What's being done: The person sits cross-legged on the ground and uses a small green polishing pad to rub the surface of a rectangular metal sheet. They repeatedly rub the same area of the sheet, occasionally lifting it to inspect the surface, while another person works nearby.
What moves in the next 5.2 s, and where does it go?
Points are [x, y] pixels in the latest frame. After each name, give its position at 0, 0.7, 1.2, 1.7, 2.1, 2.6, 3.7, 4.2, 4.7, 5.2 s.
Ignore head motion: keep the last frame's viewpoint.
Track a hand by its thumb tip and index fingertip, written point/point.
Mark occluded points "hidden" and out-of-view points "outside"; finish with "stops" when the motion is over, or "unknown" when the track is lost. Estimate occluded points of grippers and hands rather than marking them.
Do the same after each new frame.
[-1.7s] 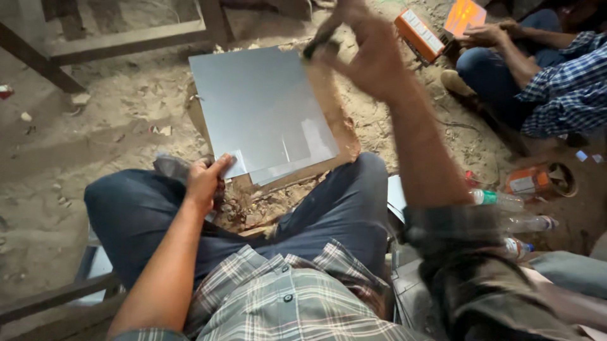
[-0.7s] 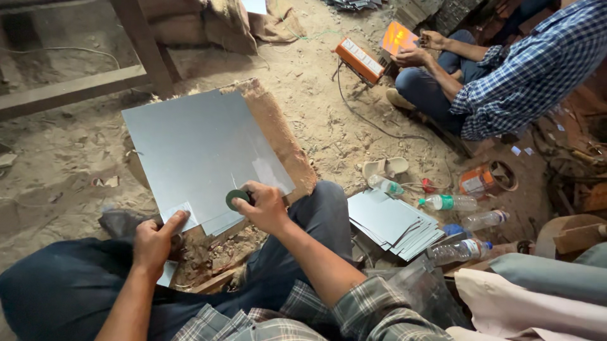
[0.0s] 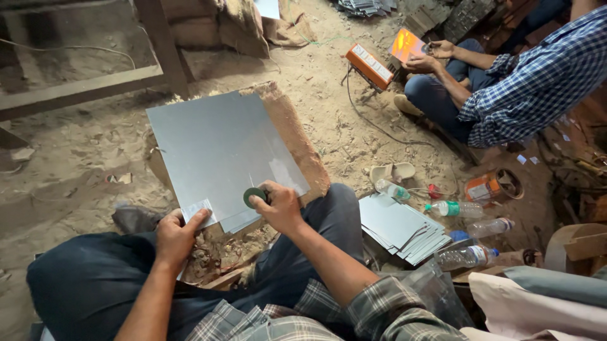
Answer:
green round abrasive disc: [255, 198] [255, 199] [254, 197] [253, 197] [254, 197] [226, 195] [221, 193] [257, 236] [266, 227] [313, 202]
large rectangular metal sheet: [209, 157] [208, 158] [208, 158] [208, 158] [208, 158] [219, 156] [218, 157] [222, 159] [235, 165] [245, 166]
small square metal piece: [198, 215] [199, 215] [199, 215] [198, 216] [198, 215] [208, 214] [208, 219] [209, 213] [232, 230] [147, 200]
left hand: [205, 212]/[204, 214] [206, 213]/[207, 214] [205, 213]/[206, 214] [205, 213]/[206, 214] [203, 214]/[204, 216] [213, 212]/[211, 212] [214, 214]/[214, 216] [209, 208]/[214, 213] [233, 226]/[240, 229] [138, 199]/[142, 195]
right hand: [253, 198]/[256, 196] [252, 197]/[255, 194] [252, 196]/[255, 195] [250, 197]/[254, 194] [249, 198]/[253, 194] [221, 198]/[224, 193] [215, 196]/[218, 189] [261, 237]/[254, 225] [269, 205]/[261, 212] [303, 187]/[299, 195]

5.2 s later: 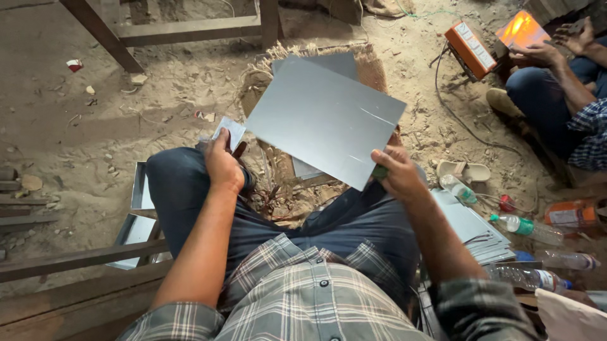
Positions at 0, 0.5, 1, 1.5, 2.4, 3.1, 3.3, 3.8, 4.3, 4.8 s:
green round abrasive disc: [380, 170] [390, 142] [349, 141] [323, 156] stops
large rectangular metal sheet: [324, 119] [320, 118] [312, 122] stops
small square metal piece: [229, 133] [247, 140] [261, 150] [270, 158] stops
left hand: [222, 130]/[225, 127] [240, 136]/[243, 132] [253, 141]/[253, 146] [262, 156]/[256, 159] [273, 168]/[258, 144] [273, 169]/[264, 145] [273, 169]/[265, 146] [273, 169]/[265, 146] [268, 168]/[258, 153] [266, 167]/[260, 164]
right hand: [374, 154]/[368, 161] [375, 130]/[378, 137] [342, 140]/[340, 124] [318, 157]/[322, 151] stops

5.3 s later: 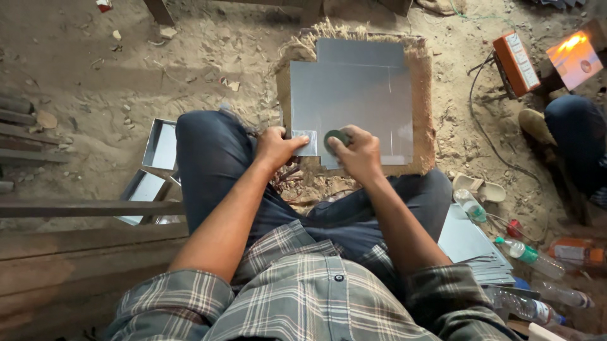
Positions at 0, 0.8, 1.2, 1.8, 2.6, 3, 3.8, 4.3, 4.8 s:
green round abrasive disc: [336, 141] [324, 134] [322, 131] [324, 144] [327, 140] [333, 150] [313, 123] [289, 126] [327, 126]
right hand: [332, 140]/[335, 137] [321, 132]/[326, 137] [318, 130]/[326, 136] [320, 137]/[324, 140] [324, 139]/[329, 143] [326, 150]/[328, 150] [299, 126]/[301, 124] [294, 128]/[293, 125] [316, 131]/[322, 128]

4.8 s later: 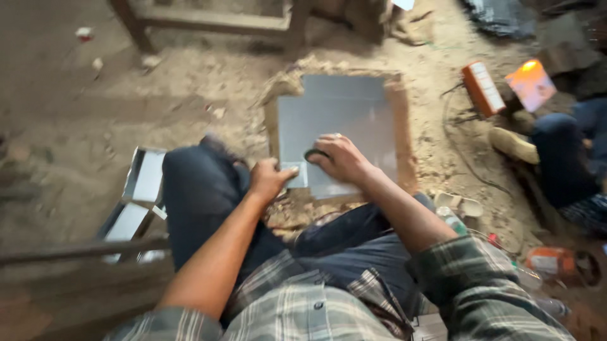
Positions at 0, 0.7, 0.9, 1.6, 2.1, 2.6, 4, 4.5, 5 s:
green round abrasive disc: [317, 155] hidden hidden [347, 205] hidden hidden [522, 158] [376, 163] [374, 163]
large rectangular metal sheet: [337, 139] [341, 137] [344, 135] [359, 143] [369, 148] [380, 137] [375, 118] stops
small square metal piece: [295, 174] [294, 166] [296, 165] [310, 176] [323, 198] [318, 200] [279, 170] [275, 169] [271, 167]
left hand: [294, 174]/[281, 177] [301, 165]/[287, 164] [303, 169]/[288, 167] [308, 171]/[305, 179] [319, 197]/[314, 209] [325, 200]/[313, 207] [285, 175]/[282, 173] [278, 170]/[276, 166] [274, 160]/[272, 164]
right hand: [306, 161]/[312, 157] [340, 174]/[353, 139] [339, 195]/[354, 152] [360, 198]/[346, 195] [361, 185]/[353, 180] [355, 193]/[351, 209] [477, 209]/[519, 172] [342, 194]/[384, 155] [343, 194]/[381, 157]

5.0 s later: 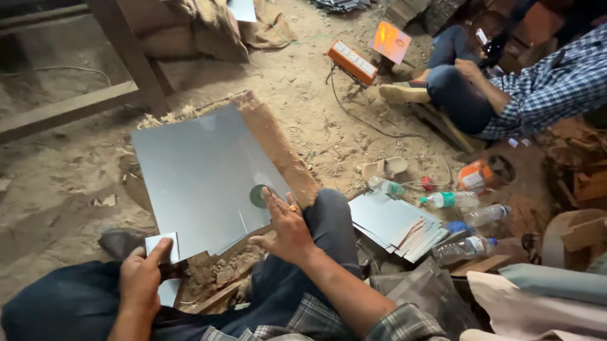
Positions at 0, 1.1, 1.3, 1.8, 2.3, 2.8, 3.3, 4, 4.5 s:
green round abrasive disc: [261, 196] [255, 195] [254, 197] [258, 197] [281, 176] [271, 169] [247, 190] [356, 99] hidden
small square metal piece: [162, 249] [162, 241] [164, 245] [169, 244] [182, 242] [186, 238] [182, 240] [181, 240] [184, 245]
left hand: [161, 241]/[163, 243] [161, 240]/[163, 244] [163, 241]/[163, 243] [158, 241]/[155, 243] [168, 241]/[166, 244] [173, 242]/[172, 244] [170, 244]/[170, 247] [172, 246]/[170, 249] [174, 246]/[174, 252]
right hand: [245, 241]/[263, 187] [249, 238]/[263, 189] [248, 238]/[262, 188] [249, 237]/[264, 189] [259, 225]/[292, 169] [250, 234]/[283, 165] [239, 237]/[256, 184] [309, 150]/[359, 111] [560, 95]/[593, 95]

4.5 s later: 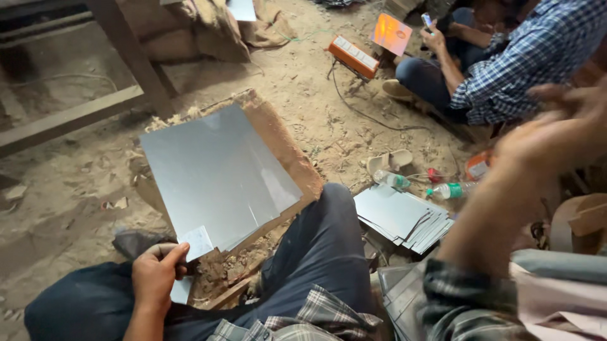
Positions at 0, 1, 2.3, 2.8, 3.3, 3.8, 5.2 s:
left hand: [186, 245]/[185, 251] [185, 242]/[187, 250] [182, 243]/[184, 251] [203, 256]/[173, 225] [199, 255]/[178, 230] [199, 256]/[178, 233] [204, 255]/[182, 231]
right hand: [567, 76]/[604, 75] [604, 113]/[600, 114] [450, 140]/[465, 133] [252, 238]/[272, 181] [260, 227]/[286, 176] [557, 70]/[591, 81] [507, 102]/[548, 108]

